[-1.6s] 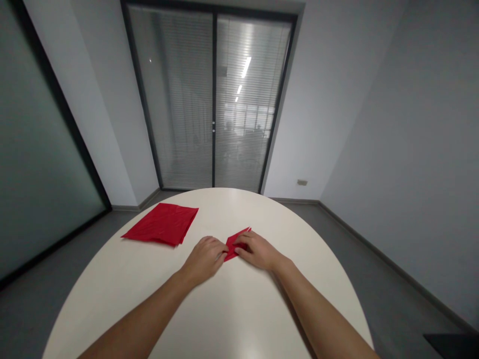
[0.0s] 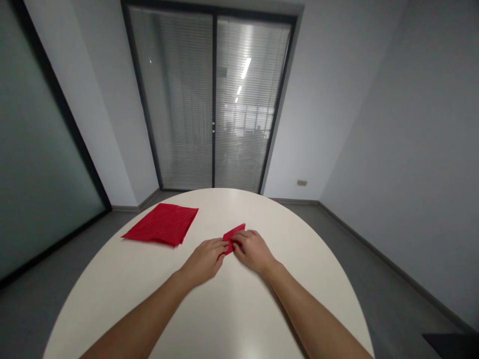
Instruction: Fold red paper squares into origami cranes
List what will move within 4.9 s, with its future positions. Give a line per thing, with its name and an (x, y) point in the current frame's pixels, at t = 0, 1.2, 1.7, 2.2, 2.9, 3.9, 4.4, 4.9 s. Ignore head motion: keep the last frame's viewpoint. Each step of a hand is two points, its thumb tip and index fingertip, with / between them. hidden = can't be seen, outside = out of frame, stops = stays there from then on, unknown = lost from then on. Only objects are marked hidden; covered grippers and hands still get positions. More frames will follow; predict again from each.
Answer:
left hand: (223, 254)/(233, 249) (223, 251)/(229, 244) (225, 257)/(233, 248) (217, 250)/(226, 250) (214, 248)/(222, 247) (215, 243)/(221, 243) (215, 242)/(220, 235) (215, 247)/(220, 241)
right hand: (235, 246)/(229, 243) (240, 253)/(231, 254) (238, 252)/(228, 251) (239, 255)/(229, 248) (243, 252)/(230, 245) (241, 249)/(233, 244) (238, 246)/(236, 234) (228, 252)/(223, 244)

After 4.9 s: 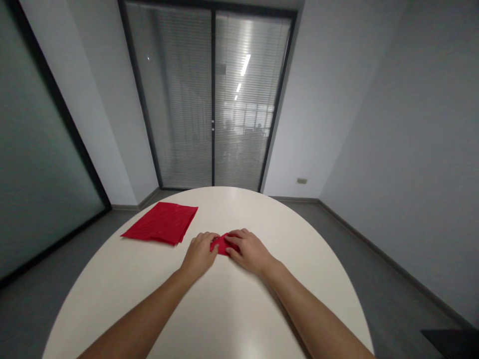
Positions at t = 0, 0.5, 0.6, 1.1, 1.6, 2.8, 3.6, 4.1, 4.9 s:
left hand: (215, 244)/(220, 239) (221, 248)/(228, 245) (221, 248)/(226, 246) (220, 246)/(224, 248) (219, 248)/(228, 244) (221, 254)/(233, 248) (220, 256)/(231, 251) (222, 256)/(231, 248) (218, 245)/(223, 244)
right hand: (228, 249)/(223, 242) (233, 247)/(225, 241) (232, 248)/(225, 242) (238, 244)/(233, 247) (241, 240)/(234, 238) (232, 254)/(225, 244) (236, 274)/(227, 241) (232, 261)/(226, 244) (236, 249)/(229, 249)

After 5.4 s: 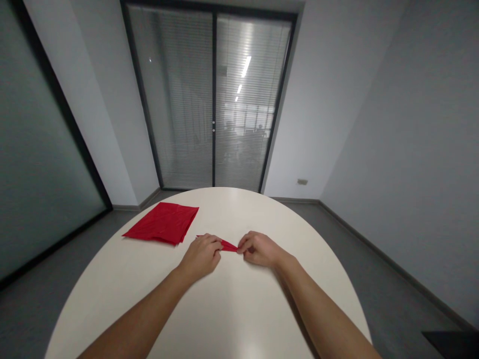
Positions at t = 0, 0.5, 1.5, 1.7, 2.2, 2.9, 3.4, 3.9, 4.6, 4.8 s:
folded red origami paper: (223, 244) (223, 245) (227, 246) (226, 245) (226, 246) (226, 248) (226, 249) (232, 223) (223, 231) (224, 232)
left hand: (217, 251)/(224, 252) (220, 248)/(223, 251) (223, 247)/(224, 250) (223, 246)/(225, 248) (222, 247)/(225, 249) (222, 246)/(225, 248) (222, 247)/(225, 248) (220, 237)/(213, 216) (223, 234)/(220, 233) (225, 237)/(224, 232)
right hand: (249, 253)/(237, 256) (247, 249)/(237, 251) (233, 250)/(230, 250) (233, 249)/(230, 249) (232, 249)/(227, 250) (233, 249)/(226, 249) (233, 248)/(229, 248) (238, 229)/(236, 228) (232, 235)/(230, 239) (228, 238)/(230, 239)

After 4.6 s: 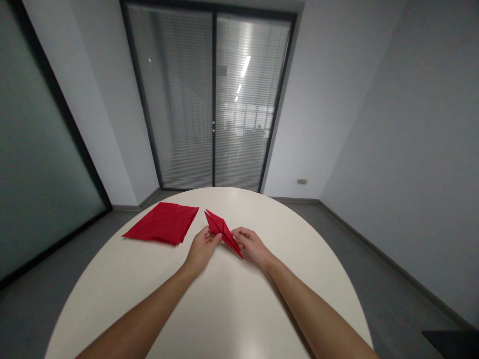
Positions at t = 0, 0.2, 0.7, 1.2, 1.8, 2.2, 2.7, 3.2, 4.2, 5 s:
folded red origami paper: (223, 231) (224, 233) (223, 231) (221, 232) (224, 234) (225, 240) (227, 247) (228, 247) (229, 251) (229, 252)
left hand: (223, 235)/(220, 233) (225, 237)/(224, 232) (227, 237)/(225, 235) (223, 233)/(221, 233) (226, 235)/(222, 236) (226, 236)/(224, 240) (226, 242)/(224, 248) (221, 246)/(220, 237) (223, 250)/(226, 250) (224, 255)/(226, 255)
right hand: (232, 235)/(230, 239) (229, 238)/(230, 239) (231, 242)/(229, 241) (227, 242)/(226, 227) (230, 238)/(231, 233) (226, 240)/(229, 241) (229, 245)/(231, 245) (235, 245)/(234, 242) (238, 252)/(231, 251) (239, 258)/(230, 257)

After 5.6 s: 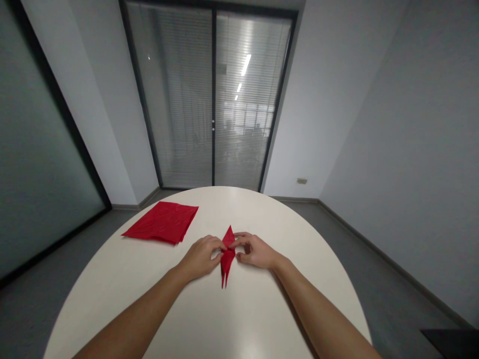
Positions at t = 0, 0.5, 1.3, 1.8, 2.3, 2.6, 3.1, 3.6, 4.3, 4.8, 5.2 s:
folded red origami paper: (228, 251) (227, 251) (226, 240) (225, 236) (225, 246) (225, 243) stops
left hand: (221, 254)/(227, 253) (221, 251)/(227, 246) (217, 249)/(226, 241) (223, 236)/(222, 236) (223, 240)/(225, 241) (217, 245)/(220, 236) (220, 250)/(224, 249) (223, 246)/(223, 251) (221, 247)/(223, 232) (223, 247)/(227, 237) (226, 250)/(230, 249)
right hand: (239, 257)/(227, 249) (234, 252)/(228, 250) (232, 245)/(227, 245) (233, 239)/(230, 224) (232, 247)/(226, 243) (233, 247)/(229, 250) (235, 243)/(234, 250) (232, 246)/(234, 251) (228, 244)/(233, 246) (231, 243)/(230, 243) (234, 249)/(229, 249)

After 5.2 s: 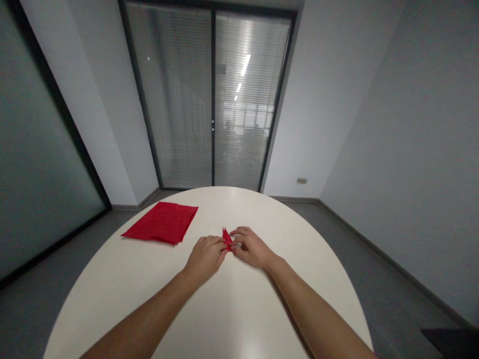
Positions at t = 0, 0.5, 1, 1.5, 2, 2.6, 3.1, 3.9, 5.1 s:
folded red origami paper: (228, 241) (229, 243) (229, 241) (230, 242) (232, 249) (233, 250) (226, 245) stops
left hand: (226, 250)/(230, 249) (225, 250)/(227, 254) (226, 250)/(228, 246) (227, 252)/(230, 248) (224, 252)/(230, 246) (225, 258)/(232, 245) (222, 249)/(226, 244) (220, 238)/(223, 232) (216, 243)/(227, 241)
right hand: (234, 249)/(229, 249) (233, 252)/(231, 253) (233, 247)/(226, 242) (235, 245)/(231, 234) (240, 250)/(241, 254) (242, 249)/(233, 249) (233, 246)/(227, 246) (230, 239)/(229, 241) (231, 244)/(223, 241)

